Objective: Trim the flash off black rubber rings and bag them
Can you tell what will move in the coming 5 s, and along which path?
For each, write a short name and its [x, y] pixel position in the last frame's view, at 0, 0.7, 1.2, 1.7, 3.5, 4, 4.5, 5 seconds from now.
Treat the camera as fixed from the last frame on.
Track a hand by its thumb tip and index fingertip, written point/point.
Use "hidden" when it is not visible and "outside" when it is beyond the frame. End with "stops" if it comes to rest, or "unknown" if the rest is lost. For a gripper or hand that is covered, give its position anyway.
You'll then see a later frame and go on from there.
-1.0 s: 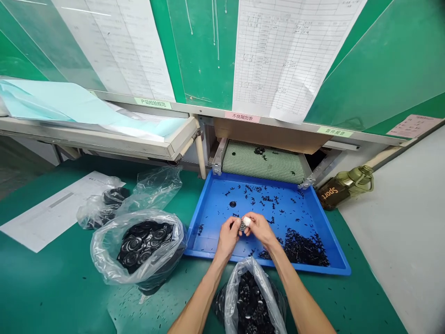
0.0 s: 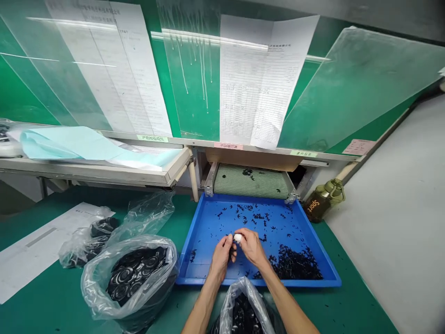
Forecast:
blue plastic tray: [256, 239] [249, 240] [255, 250] [264, 254] outside [300, 299] [274, 266] [298, 281]
small clear bag of black rubber discs: [243, 311] [243, 311] [243, 311] [243, 311] outside outside outside outside
stack of black rubber rings: [232, 250] [225, 277] [248, 300] [194, 314] outside outside outside outside
left hand: [233, 234]/[236, 241] [231, 263]/[233, 254] [253, 295]/[257, 289] [200, 302]/[206, 288] outside [177, 224]/[171, 235] outside outside
right hand: [242, 237]/[234, 236] [324, 263]/[324, 252] [335, 307]/[329, 297] [335, 294]/[327, 282] outside unknown

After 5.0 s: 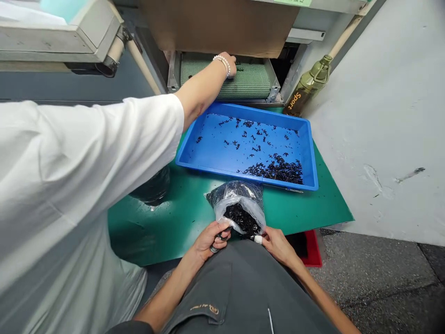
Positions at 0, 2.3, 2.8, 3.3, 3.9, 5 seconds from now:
blue plastic tray: [249, 147] [249, 147] [249, 147] [261, 148] [234, 134] [231, 126]
small clear bag of black rubber discs: [238, 210] [233, 201] [233, 201] [233, 201] [233, 201] [284, 176]
stack of black rubber rings: [218, 243] hidden [126, 176] hidden hidden hidden

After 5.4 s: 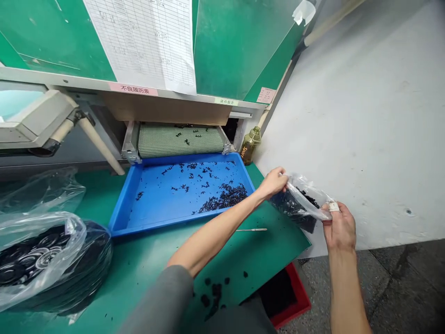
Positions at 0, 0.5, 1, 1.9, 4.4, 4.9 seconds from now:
small clear bag of black rubber discs: [300, 201] [294, 207] stops
handful of small black rubber discs: [215, 295] [215, 295] [215, 295] [213, 278] hidden hidden
left hand: [286, 181]/[288, 179] [252, 202]/[255, 199] [200, 328]/[201, 283] [206, 304]/[207, 277] unknown
right hand: [329, 205]/[331, 205] [314, 213]/[314, 215] [246, 294]/[236, 269] [230, 284]/[224, 269] unknown

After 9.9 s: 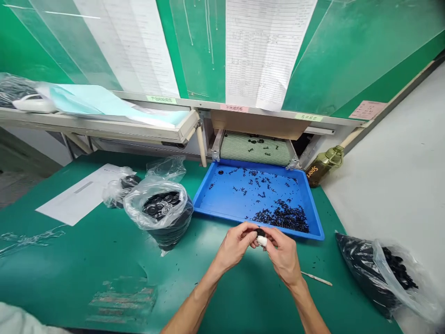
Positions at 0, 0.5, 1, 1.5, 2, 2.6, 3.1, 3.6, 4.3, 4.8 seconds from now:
blue plastic tray: [257, 196] [257, 196] [257, 196] [257, 196] [257, 196] [257, 196] [257, 196] [251, 196] [271, 208] [293, 223]
black rubber ring: [259, 234] [231, 229] [201, 228] [207, 220] [212, 213] hidden hidden hidden hidden hidden
black rubber ring: [220, 172] [220, 172] [220, 172] [219, 172] [217, 209] [218, 223] hidden hidden hidden hidden
left hand: [257, 234]/[262, 230] [229, 226]/[234, 225] [202, 224]/[207, 225] unknown
right hand: [268, 238]/[257, 228] [240, 222]/[236, 222] [241, 215]/[237, 219] [218, 171]/[217, 170] [224, 207]/[217, 207] [229, 224]/[219, 224] [270, 207]/[267, 204] [310, 218]/[305, 214] unknown

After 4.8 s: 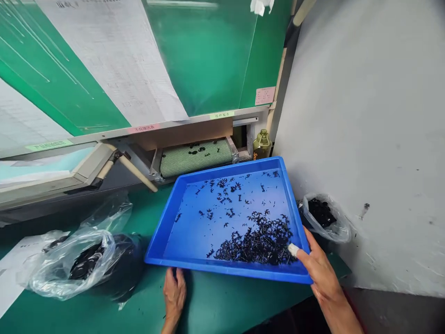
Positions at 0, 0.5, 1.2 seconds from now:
blue plastic tray: [229, 220] [237, 241] [228, 253]
left hand: [179, 270]/[179, 268] [165, 284]/[167, 278] [177, 332]/[179, 323]
right hand: [299, 247]/[302, 225] [322, 300]/[327, 268] outside/[304, 320]

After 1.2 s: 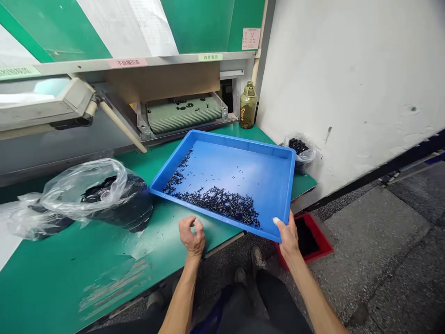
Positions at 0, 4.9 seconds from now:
left hand: [196, 219]/[197, 216] [173, 227]/[175, 219]

